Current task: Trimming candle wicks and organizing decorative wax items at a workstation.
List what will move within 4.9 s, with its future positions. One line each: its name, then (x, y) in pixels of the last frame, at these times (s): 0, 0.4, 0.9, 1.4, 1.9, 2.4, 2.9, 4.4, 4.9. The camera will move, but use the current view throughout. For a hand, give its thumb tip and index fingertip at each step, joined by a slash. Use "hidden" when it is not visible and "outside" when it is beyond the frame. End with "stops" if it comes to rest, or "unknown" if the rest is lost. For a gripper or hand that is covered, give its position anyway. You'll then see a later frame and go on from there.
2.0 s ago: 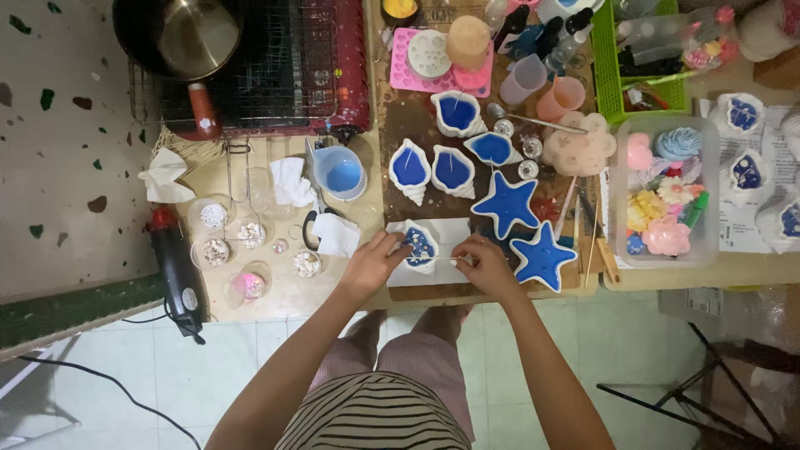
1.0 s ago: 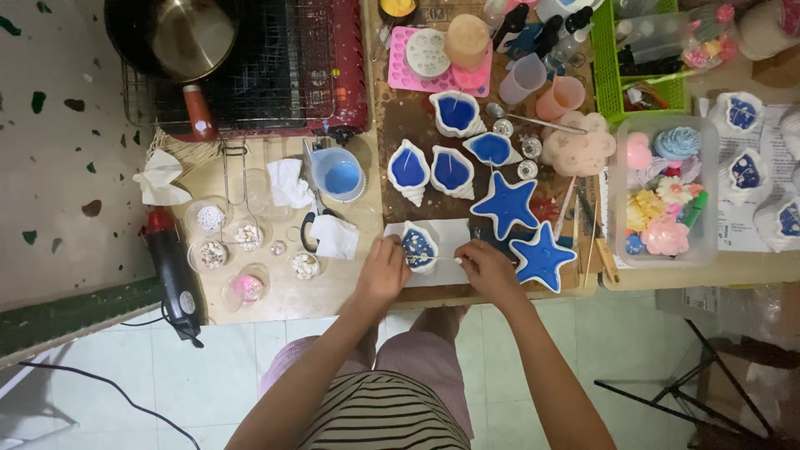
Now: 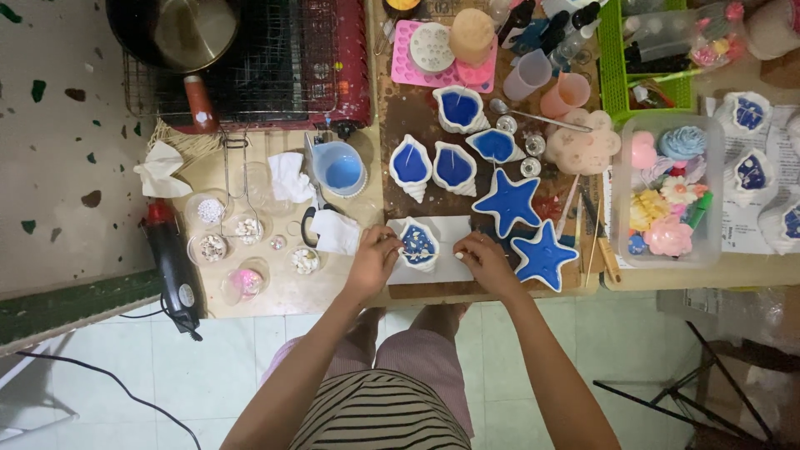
left hand: (397, 253)/(402, 246) (395, 254)/(397, 246) (396, 251)/(397, 249) (394, 253)/(397, 249) (402, 256)/(402, 259) (395, 262)/(401, 245) (401, 255)/(398, 247) (412, 265)/(410, 261) (409, 261)/(408, 255)

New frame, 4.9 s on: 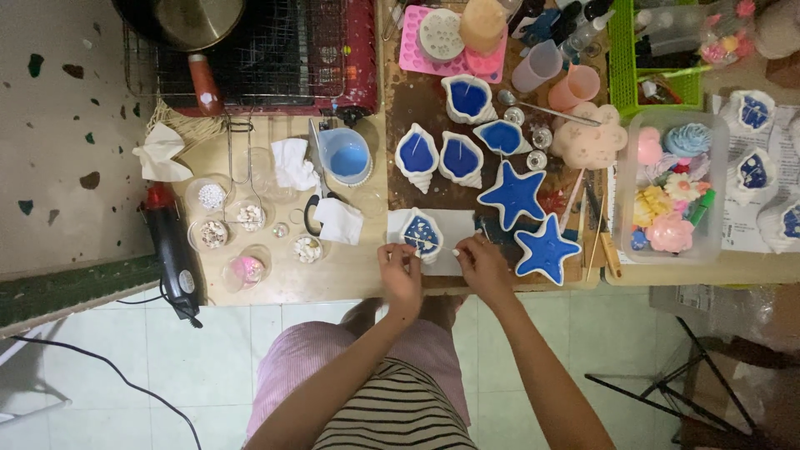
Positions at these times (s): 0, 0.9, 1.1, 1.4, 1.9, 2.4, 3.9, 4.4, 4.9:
left hand: (413, 254)/(412, 249) (414, 244)/(415, 247) (414, 245)/(414, 248) (408, 245)/(408, 248) (382, 248)/(394, 254) (390, 252)/(389, 246) (408, 246)/(403, 232) (412, 243)/(410, 228) (414, 239)/(412, 234)

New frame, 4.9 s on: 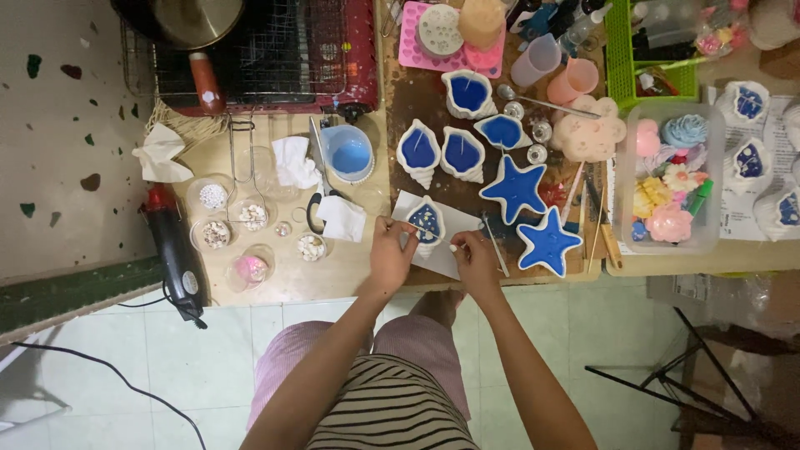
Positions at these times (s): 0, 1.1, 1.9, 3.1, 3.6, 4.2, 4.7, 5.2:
decorated blue shell candle: (425, 224) (425, 224) (425, 224) (425, 224) (433, 230) (632, 305) outside outside
thin wooden wick stick: (424, 230) (422, 230) (422, 230) (422, 230) (491, 257) (626, 310) outside outside
left hand: (414, 236)/(412, 231) (416, 243)/(412, 240) (413, 239)/(410, 242) (389, 254)/(394, 260) (324, 376)/(326, 353) (469, 285)/(469, 251) (768, 226)/outside outside
right hand: (452, 248)/(454, 244) (451, 247)/(450, 243) (454, 247)/(452, 242) (441, 255)/(454, 236) (423, 254)/(447, 217) (597, 327)/(653, 275) outside outside

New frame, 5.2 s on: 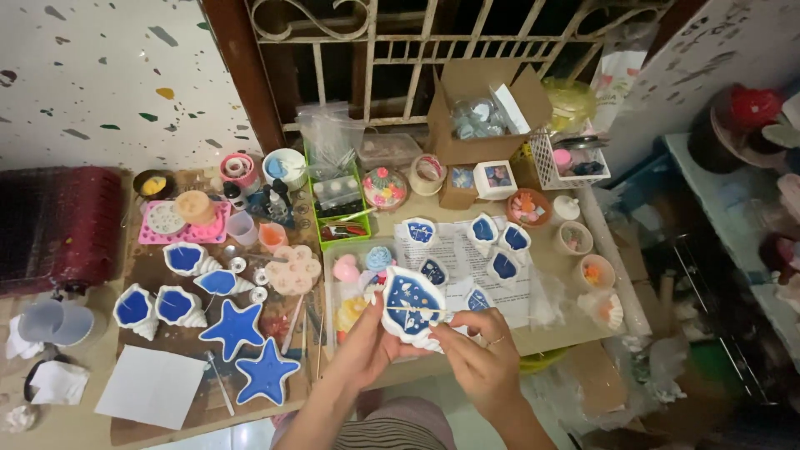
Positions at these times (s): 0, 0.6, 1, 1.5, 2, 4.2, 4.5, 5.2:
decorated blue shell candle: (412, 307) (440, 306) (455, 312) (454, 314) (453, 312) (463, 242) stops
thin wooden wick stick: (414, 309) (440, 309) (457, 317) (457, 319) (454, 314) (463, 243) stops
left hand: (374, 293)/(413, 290) (405, 285)/(443, 278) (419, 293)/(455, 287) (422, 292)/(458, 279) (423, 291)/(452, 280) unknown
right hand: (439, 340)/(436, 326) (671, 415)/(680, 411) (743, 395)/(755, 392) (637, 391)/(649, 390) (542, 380)/(573, 307) (498, 261)/(505, 250) (539, 313)/(546, 297) (513, 321)/(515, 314)

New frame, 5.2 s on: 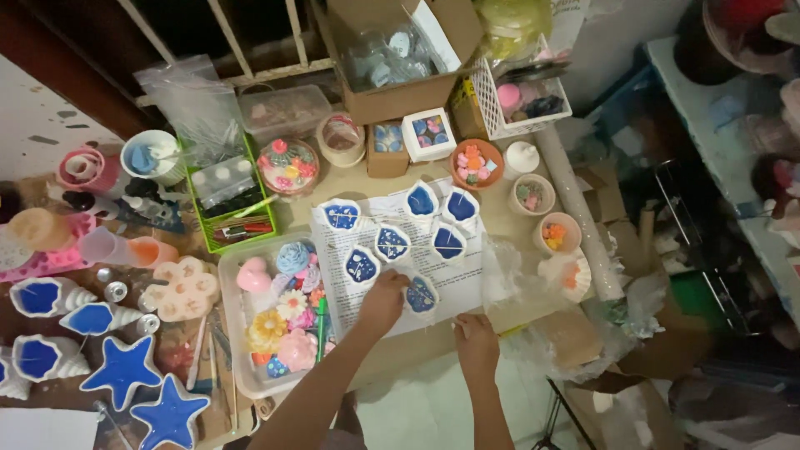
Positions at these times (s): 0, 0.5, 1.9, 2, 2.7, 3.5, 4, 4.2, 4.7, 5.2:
decorated blue shell candle: (420, 295) (420, 295) (420, 295) (420, 295) (420, 295) (420, 295) (420, 295) (422, 287) (411, 293) outside
left hand: (398, 297)/(406, 285) (386, 327)/(385, 320) (415, 305)/(423, 296) (415, 302)/(421, 297) (415, 291)/(411, 286) (415, 285)/(406, 283) (409, 283)/(407, 279) (408, 285)/(407, 280) (376, 286)/(385, 289) outside
right hand: (457, 325)/(460, 316) (420, 296)/(421, 287) (452, 319)/(453, 309) (460, 321)/(459, 314) (492, 348)/(496, 344) (469, 355)/(472, 346) (456, 314)/(461, 307) (421, 308)/(444, 282) (395, 315)/(419, 279) outside

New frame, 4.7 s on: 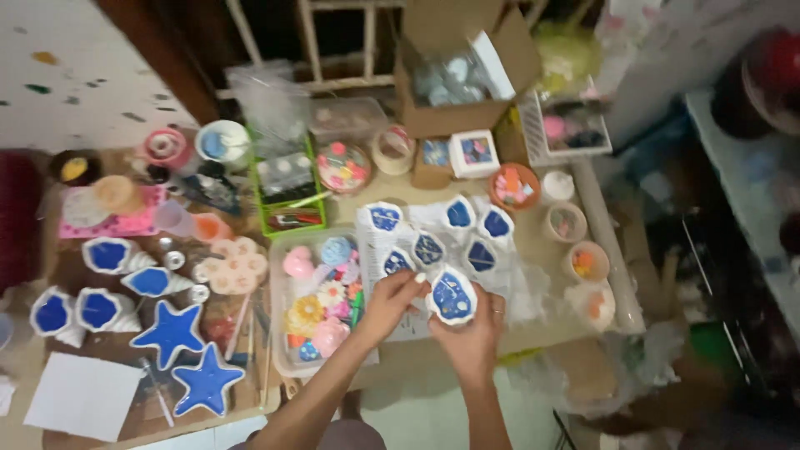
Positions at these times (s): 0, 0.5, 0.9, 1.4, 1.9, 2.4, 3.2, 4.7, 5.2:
decorated blue shell candle: (451, 297) outside outside (62, 395) (22, 409) (39, 400) (107, 376) (102, 389) (102, 389)
black-handled scissors: hidden hidden (5, 349) (5, 349) (5, 349) (5, 349) (5, 349) (12, 357) (9, 422)
left hand: (418, 288)/(424, 293) (93, 392)/(105, 314) (17, 429)/(40, 376) (81, 404)/(80, 376) (51, 407)/(48, 387) (62, 397)/(60, 391) (116, 377)/(113, 369) outside outside
right hand: (435, 315)/(464, 284) (147, 399)/(143, 328) (54, 443)/(81, 376) (207, 404)/(213, 400) (292, 399)/(297, 395) (297, 414)/(303, 405) (309, 424)/(316, 416) (4, 390)/(32, 382) (17, 430)/(29, 439)

